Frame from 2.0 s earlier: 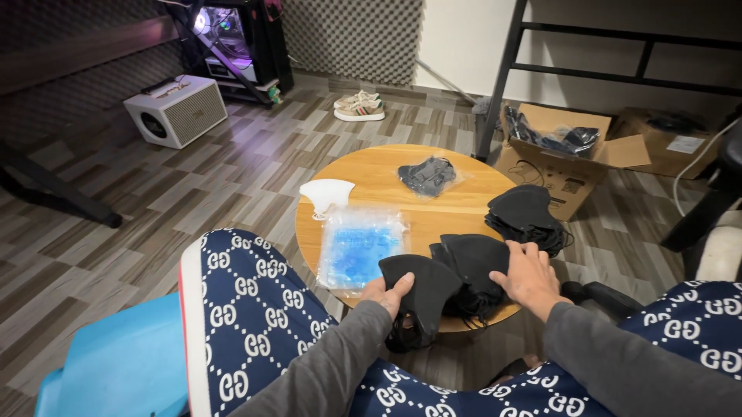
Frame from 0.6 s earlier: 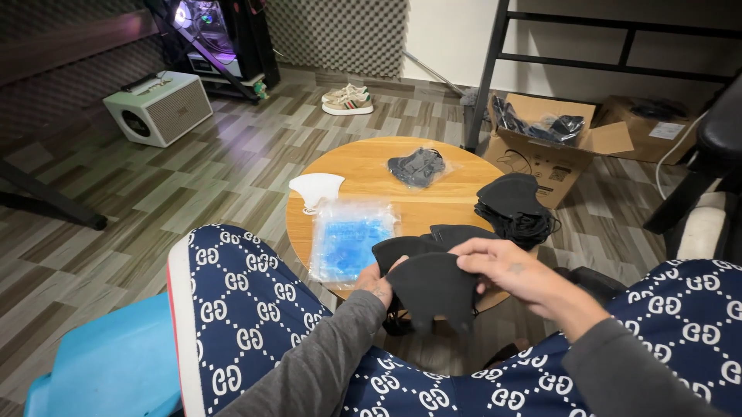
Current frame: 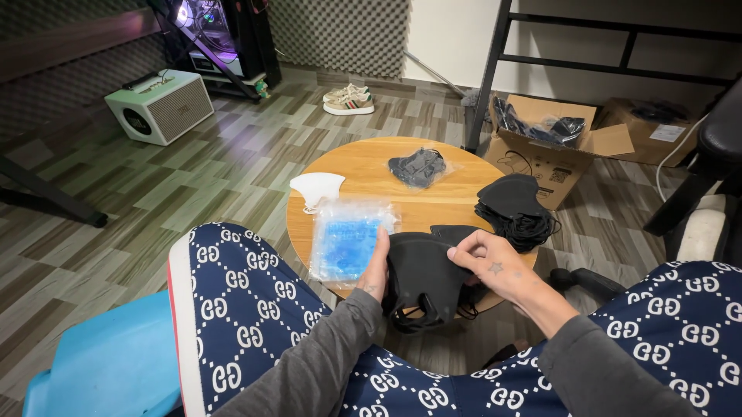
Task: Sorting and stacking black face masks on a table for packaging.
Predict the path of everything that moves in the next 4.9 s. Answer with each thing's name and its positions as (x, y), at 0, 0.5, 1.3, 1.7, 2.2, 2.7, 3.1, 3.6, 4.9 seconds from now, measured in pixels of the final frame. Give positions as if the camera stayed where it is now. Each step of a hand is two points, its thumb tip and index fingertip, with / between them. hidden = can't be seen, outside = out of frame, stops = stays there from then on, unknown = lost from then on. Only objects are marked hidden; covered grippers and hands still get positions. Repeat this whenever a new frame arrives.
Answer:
stack of black face masks: (420, 276) (429, 272) (422, 275) (413, 277) (418, 279) (416, 275) (405, 268) (398, 262) (425, 275)
black face mask: hidden hidden hidden (462, 248) (462, 248) (466, 245) (502, 246) (428, 271) hidden
left hand: (399, 216)/(398, 241) (395, 225)/(395, 221) (422, 264)/(420, 272) (410, 264)/(396, 268) (414, 269)/(402, 270) (412, 265)/(404, 267) (402, 255)/(393, 257) (406, 254)/(403, 259) (391, 235)/(404, 232)
right hand: (449, 254)/(455, 255) (454, 247)/(440, 254) (437, 242)/(425, 248) (477, 241)/(481, 230) (483, 251)/(492, 231) (490, 233)/(496, 227) (531, 234)/(527, 233) (450, 265)/(455, 259) (440, 251)/(425, 258)

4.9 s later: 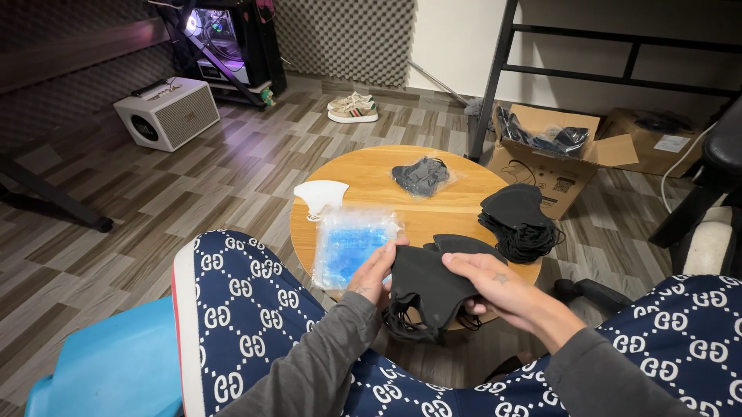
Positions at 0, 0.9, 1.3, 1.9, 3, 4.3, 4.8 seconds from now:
stack of black face masks: (429, 284) (412, 279) (413, 280) (416, 281) (409, 276) (426, 285) (429, 285)
black face mask: hidden hidden (462, 256) (466, 258) (501, 283) (428, 283) hidden
left hand: (395, 244)/(408, 240) (402, 267)/(395, 274) (401, 265)/(397, 271) (404, 265)/(402, 271) (399, 263)/(396, 271) (424, 253)/(417, 261) (392, 243)/(407, 241)
right hand: (444, 260)/(428, 267) (463, 253)/(463, 257) (478, 261)/(483, 248) (483, 264)/(495, 244) (507, 257)/(503, 260) (439, 258)/(439, 252) (446, 261)/(433, 271)

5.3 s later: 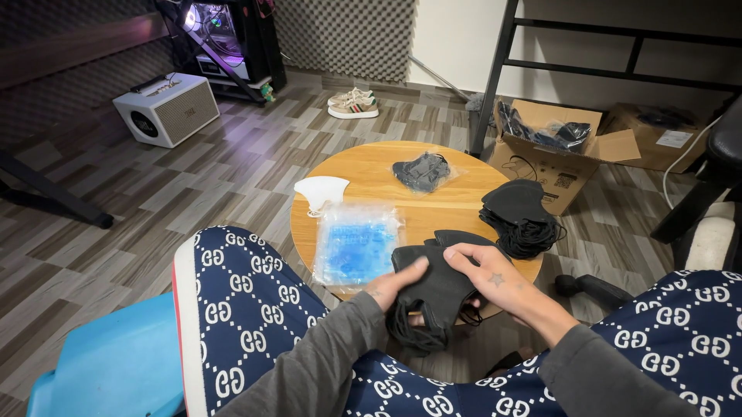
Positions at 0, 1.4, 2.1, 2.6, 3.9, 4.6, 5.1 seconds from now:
stack of black face masks: (432, 286) (421, 280) (409, 261) (424, 283) (432, 280) (430, 284) (418, 281)
black face mask: hidden (483, 250) (458, 303) (430, 278) hidden hidden hidden
left hand: (432, 261)/(429, 272) (413, 264)/(408, 268) (416, 266)/(410, 268) (420, 267)/(419, 268) (397, 239)/(407, 234) (431, 273)/(428, 278) (409, 271)/(403, 273)
right hand: (444, 255)/(433, 260) (494, 245)/(500, 237) (460, 272)/(451, 274) (445, 262)/(449, 256) (449, 253)/(434, 267) (441, 249)/(436, 259) (476, 261)/(486, 238)

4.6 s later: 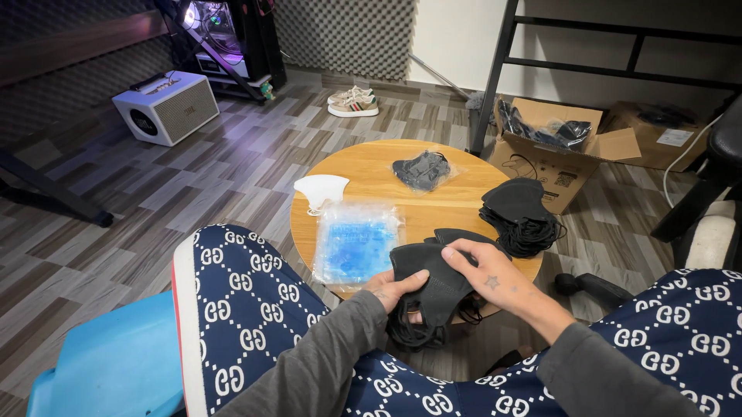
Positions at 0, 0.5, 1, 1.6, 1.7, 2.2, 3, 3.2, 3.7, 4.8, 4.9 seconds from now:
stack of black face masks: (430, 283) (419, 280) (422, 280) (417, 275) (414, 272) (410, 266) (429, 279) (433, 281) (431, 279) (464, 271) (468, 272)
black face mask: hidden (466, 252) (466, 252) (497, 237) (508, 242) (436, 287) (432, 274) hidden hidden hidden hidden
left hand: (431, 272)/(428, 277) (409, 270)/(403, 272) (409, 270)/(405, 272) (412, 261)/(408, 265) (404, 259)/(400, 263) (415, 263)/(411, 263) (428, 246)/(418, 251) (429, 248)/(420, 253) (399, 237)/(412, 233) (402, 237)/(391, 239) (374, 245)/(360, 244)
right hand: (441, 248)/(437, 258) (476, 260)/(487, 237) (484, 259)/(498, 239) (521, 230)/(523, 225) (533, 231)/(535, 230) (451, 266)/(446, 264) (450, 256)/(457, 249) (440, 246)/(433, 250) (442, 249)/(423, 261) (468, 250)/(469, 255) (473, 250)/(473, 252)

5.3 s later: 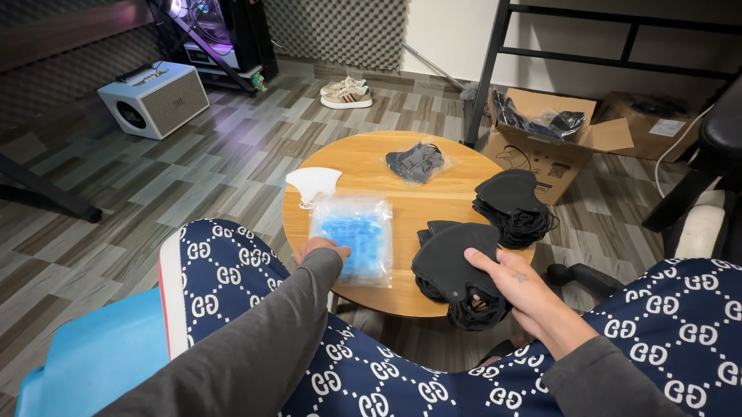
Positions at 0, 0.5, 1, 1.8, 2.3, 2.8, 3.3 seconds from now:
stack of black face masks: (457, 269) (456, 271) (456, 273) (455, 262) (483, 198) (473, 194) (463, 225)
clear plastic bag: (354, 239) (355, 238) (358, 246) (391, 234) (416, 248) (414, 243) (424, 239)
left hand: (346, 249)/(334, 246) (354, 254)/(333, 253) (336, 252)/(309, 225) (410, 214)/(393, 217) (417, 222)/(404, 219) (429, 225)/(419, 218) (439, 218)/(431, 218)
right hand: (462, 247)/(462, 252) (459, 251)/(463, 257) (460, 254)/(462, 258) (455, 249)/(454, 242) (487, 183)/(494, 168) (475, 180)/(471, 164) (453, 217)/(465, 222)

